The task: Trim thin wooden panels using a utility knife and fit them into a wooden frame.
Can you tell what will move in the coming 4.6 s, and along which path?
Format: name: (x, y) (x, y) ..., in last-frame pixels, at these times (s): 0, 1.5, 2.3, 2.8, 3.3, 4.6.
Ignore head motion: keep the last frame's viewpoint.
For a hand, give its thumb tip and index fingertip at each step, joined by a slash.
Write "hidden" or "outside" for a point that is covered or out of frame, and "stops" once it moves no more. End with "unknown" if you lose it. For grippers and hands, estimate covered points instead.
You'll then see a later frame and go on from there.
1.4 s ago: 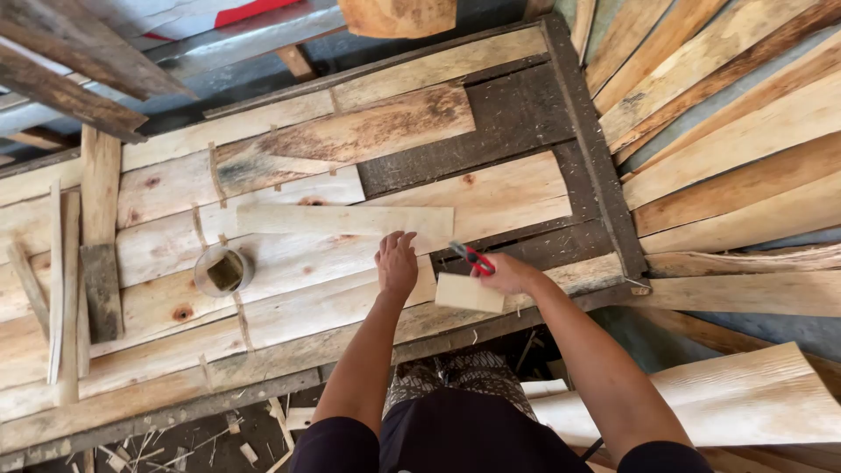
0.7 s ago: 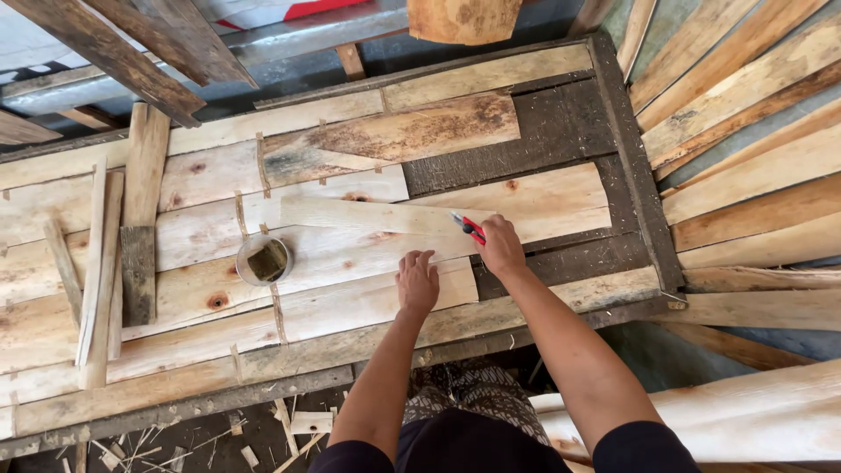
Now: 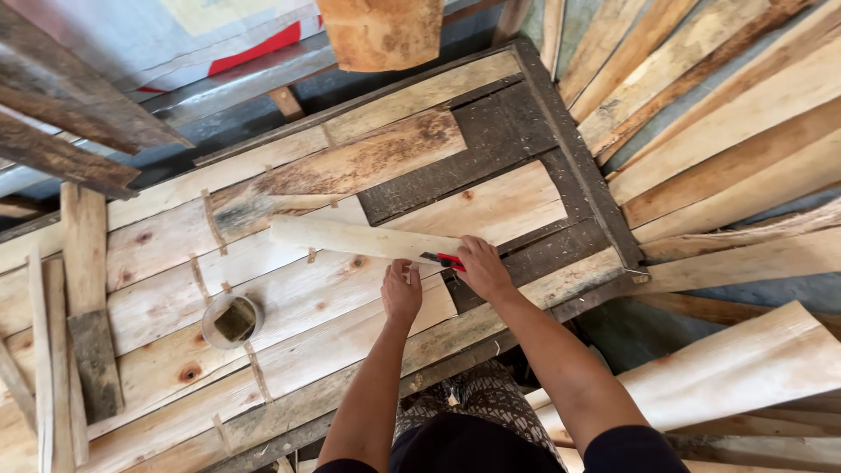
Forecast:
red utility knife: (447, 260) (580, 214) (580, 219) (601, 214) (593, 220) (587, 218)
long pale veneer strip: (371, 240) (557, 158) (560, 160) (561, 157) (557, 156) (553, 154)
left hand: (415, 266)/(409, 264) (561, 205)/(557, 180) (562, 207)/(561, 182) (551, 207)/(563, 176) (559, 207)/(560, 178) (559, 213)/(563, 177)
right hand: (458, 272)/(461, 257) (579, 234)/(598, 218) (577, 236)/(595, 221) (596, 223)/(604, 223) (589, 231)/(600, 218) (583, 237)/(597, 218)

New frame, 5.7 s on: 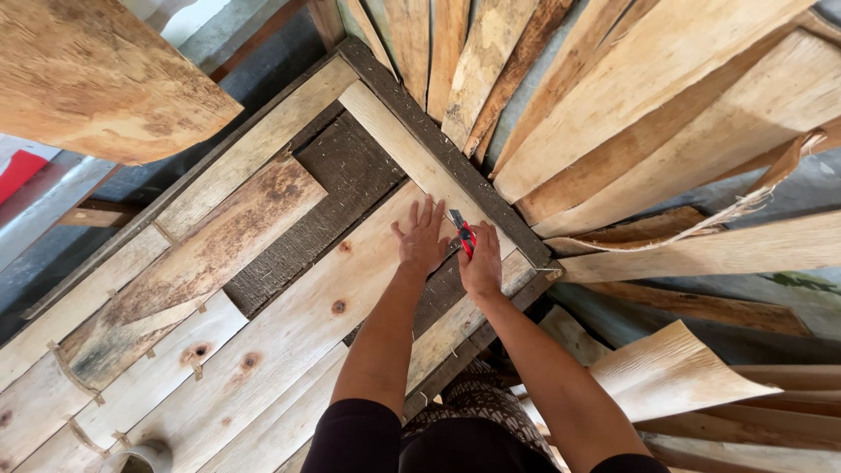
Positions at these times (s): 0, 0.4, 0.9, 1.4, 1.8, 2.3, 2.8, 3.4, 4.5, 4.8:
red utility knife: (465, 234) (457, 227) (463, 231) (467, 242) (454, 254) (435, 277) (414, 301) (350, 357) (366, 297) (367, 296)
left hand: (447, 242)/(441, 201) (447, 243)/(438, 201) (436, 233)/(431, 194) (427, 253)/(428, 224) (425, 274)/(414, 246) (406, 306)/(391, 279) (385, 343)/(363, 317) (299, 418)/(279, 398) (317, 347)/(292, 329) (344, 321)/(324, 293)
right hand: (464, 248)/(473, 226) (455, 240)/(466, 216) (460, 246)/(473, 216) (466, 257)/(476, 229) (455, 267)/(461, 240) (438, 289)/(441, 274) (416, 313)/(423, 303) (357, 368)/(355, 352) (379, 314)/(372, 278) (382, 314)/(370, 280)

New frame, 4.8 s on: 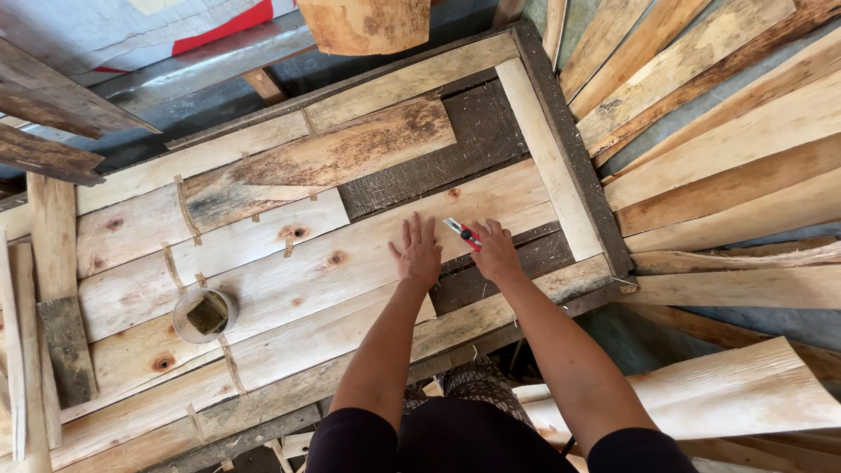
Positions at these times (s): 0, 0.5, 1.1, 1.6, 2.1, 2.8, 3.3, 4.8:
red utility knife: (467, 235) (472, 224) (449, 224) (447, 226) (445, 230) (447, 244) (445, 250) (445, 225)
right hand: (474, 255)/(475, 222) (461, 237)/(482, 236) (452, 243)/(456, 209) (450, 247)/(453, 212) (449, 251)/(451, 215) (447, 266)/(453, 230) (446, 272)/(452, 237) (449, 243)/(452, 209)

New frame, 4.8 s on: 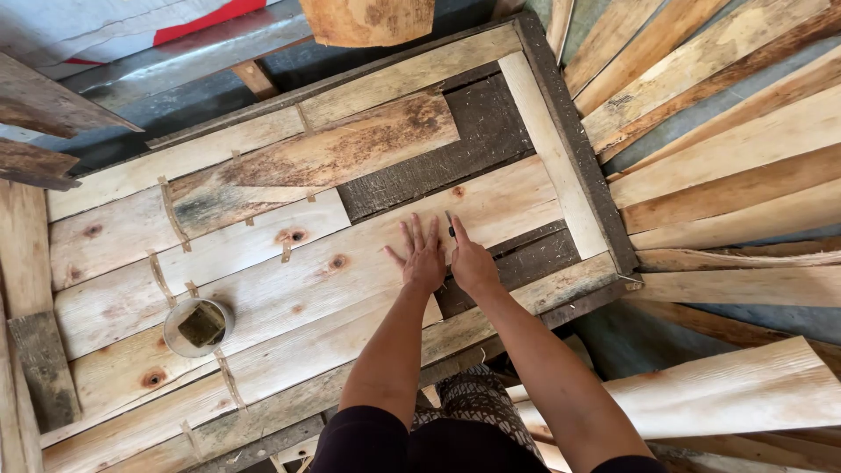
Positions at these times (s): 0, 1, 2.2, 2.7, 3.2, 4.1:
red utility knife: (452, 230) (455, 249) (477, 266) (491, 259) (498, 250) (510, 201)
left hand: (441, 249)/(435, 217) (443, 249)/(436, 217) (442, 251)/(438, 218) (444, 254)/(438, 219) (463, 248)/(465, 217) (485, 239)/(483, 217)
right hand: (456, 249)/(458, 214) (457, 273)/(460, 236) (479, 285)/(487, 252) (490, 277)/(504, 248) (498, 265)/(511, 237) (522, 217)/(515, 189)

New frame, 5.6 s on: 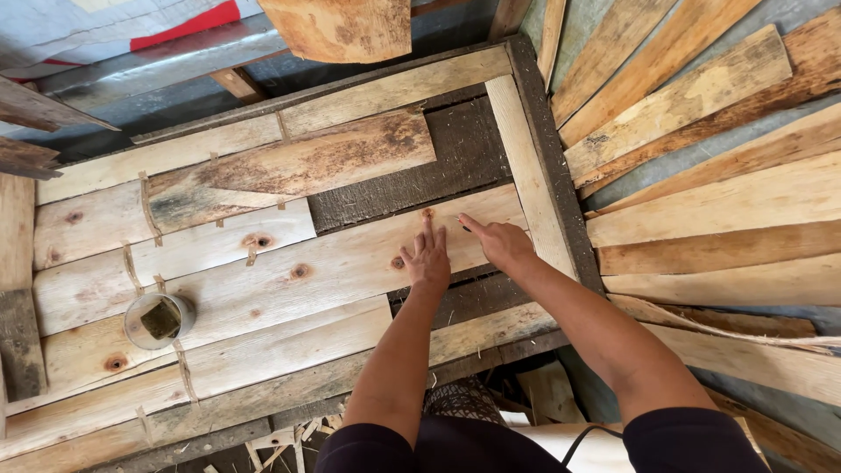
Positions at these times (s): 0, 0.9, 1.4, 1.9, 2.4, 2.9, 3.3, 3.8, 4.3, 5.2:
red utility knife: (467, 227) (459, 220) (452, 216) (454, 217) (457, 221) (476, 232) (489, 239) (505, 247) (517, 245) (485, 257)
left hand: (444, 260)/(440, 226) (438, 260)/(441, 226) (438, 260)/(441, 225) (437, 258)/(441, 225) (440, 258)/(440, 226) (439, 260)/(440, 227) (439, 260)/(441, 227) (442, 259)/(441, 227) (441, 262)/(443, 226) (441, 273)/(431, 244)
right hand: (494, 239)/(460, 213) (482, 230)/(457, 205) (474, 227)/(450, 203) (481, 229)/(451, 206) (484, 230)/(452, 210) (508, 242)/(472, 220) (516, 247)/(482, 225) (530, 261)/(500, 234) (529, 261)/(522, 233) (487, 271)/(492, 262)

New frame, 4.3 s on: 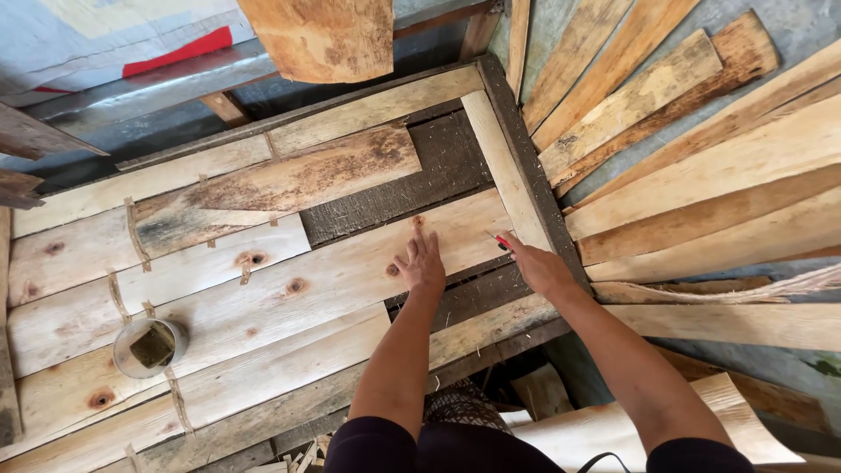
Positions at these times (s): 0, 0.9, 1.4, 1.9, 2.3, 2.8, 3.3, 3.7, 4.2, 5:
red utility knife: (503, 243) (474, 257) (436, 237) (425, 235) (416, 237) (421, 234) (404, 286) (359, 311) (303, 320) (291, 303)
left hand: (432, 266)/(431, 231) (433, 276)/(421, 249) (430, 283)/(419, 249) (429, 284)/(420, 250) (414, 292)/(396, 260) (399, 296)/(376, 268) (387, 306)/(371, 280) (342, 324)/(331, 301) (258, 359)/(246, 336) (269, 366)/(260, 361)
right hand: (516, 257)/(507, 231) (478, 270)/(482, 261) (445, 248)/(447, 227) (434, 245)/(435, 224) (425, 248)/(428, 225) (428, 246)/(427, 233) (403, 293)/(407, 286) (356, 318)/(361, 307) (297, 321)/(309, 315) (353, 349)/(363, 355)

